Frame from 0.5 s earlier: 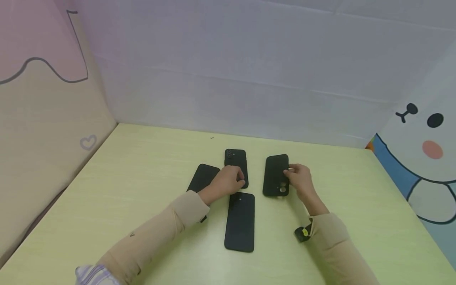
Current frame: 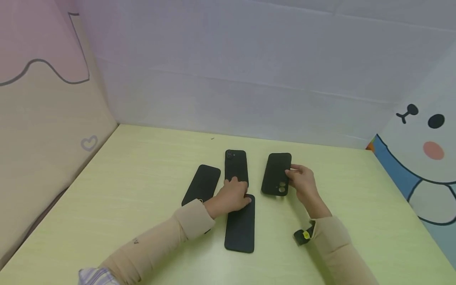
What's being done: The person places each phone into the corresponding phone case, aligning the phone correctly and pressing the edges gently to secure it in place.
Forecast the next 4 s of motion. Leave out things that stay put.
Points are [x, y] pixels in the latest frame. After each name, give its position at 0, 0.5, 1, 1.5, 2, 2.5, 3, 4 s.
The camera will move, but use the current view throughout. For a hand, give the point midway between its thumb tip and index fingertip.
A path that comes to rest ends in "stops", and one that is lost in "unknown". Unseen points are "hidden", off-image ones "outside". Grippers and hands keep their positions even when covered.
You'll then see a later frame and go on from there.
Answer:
black phone case: [276, 174] [276, 171] [279, 171] [281, 172] [284, 172] [284, 172] [284, 174] [285, 168]
black smartphone: [240, 222] [240, 223] [239, 224] [238, 223] [236, 221] [232, 221] [229, 217] [222, 177]
left hand: [247, 198] [252, 201] [252, 201] [251, 199] [246, 198] [234, 193] [224, 187] [203, 164]
right hand: [288, 168] [289, 167] [290, 168] [294, 169] [293, 170] [293, 170] [301, 166] [300, 164]

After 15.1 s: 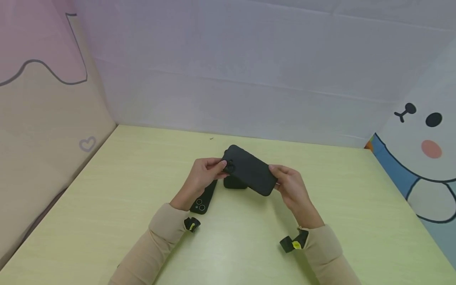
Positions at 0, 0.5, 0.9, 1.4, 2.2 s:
black phone case: [250, 169] [244, 173] [243, 176] [245, 181] [249, 168]
black smartphone: [250, 169] [244, 173] [243, 176] [245, 181] [249, 168]
left hand: [226, 161] [220, 157] [219, 157] [225, 158] [237, 172]
right hand: [268, 168] [257, 175] [255, 179] [252, 181] [259, 173]

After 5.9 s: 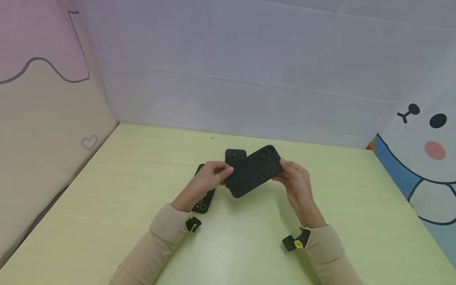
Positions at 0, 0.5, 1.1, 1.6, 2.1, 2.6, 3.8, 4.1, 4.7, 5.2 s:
black phone case: [254, 171] [249, 174] [253, 176] [256, 176] [256, 177] [254, 175] [257, 176] [257, 173] [263, 181] [262, 174]
black smartphone: [254, 171] [249, 174] [253, 176] [256, 176] [256, 177] [254, 175] [257, 176] [257, 173] [263, 181] [262, 174]
left hand: [233, 172] [227, 165] [234, 168] [238, 173] [238, 172] [235, 170] [236, 178] [238, 178] [248, 193] [250, 187]
right hand: [278, 162] [272, 162] [275, 162] [278, 161] [279, 163] [277, 162] [279, 160] [281, 162] [280, 164] [273, 178]

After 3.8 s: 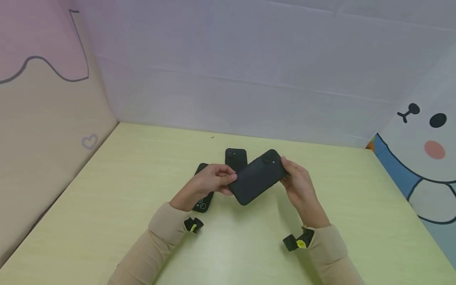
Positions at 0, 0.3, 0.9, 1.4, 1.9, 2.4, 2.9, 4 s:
black phone case: [258, 177] [258, 173] [264, 181] [263, 174] [266, 181] [268, 189] [268, 191] [266, 194]
black smartphone: [258, 177] [258, 173] [264, 181] [263, 174] [266, 181] [268, 189] [268, 191] [266, 194]
left hand: [237, 179] [239, 178] [249, 193] [251, 188] [255, 195] [257, 205] [257, 207] [253, 208]
right hand: [279, 160] [282, 162] [281, 164] [273, 178] [277, 187] [279, 193] [278, 195] [275, 207]

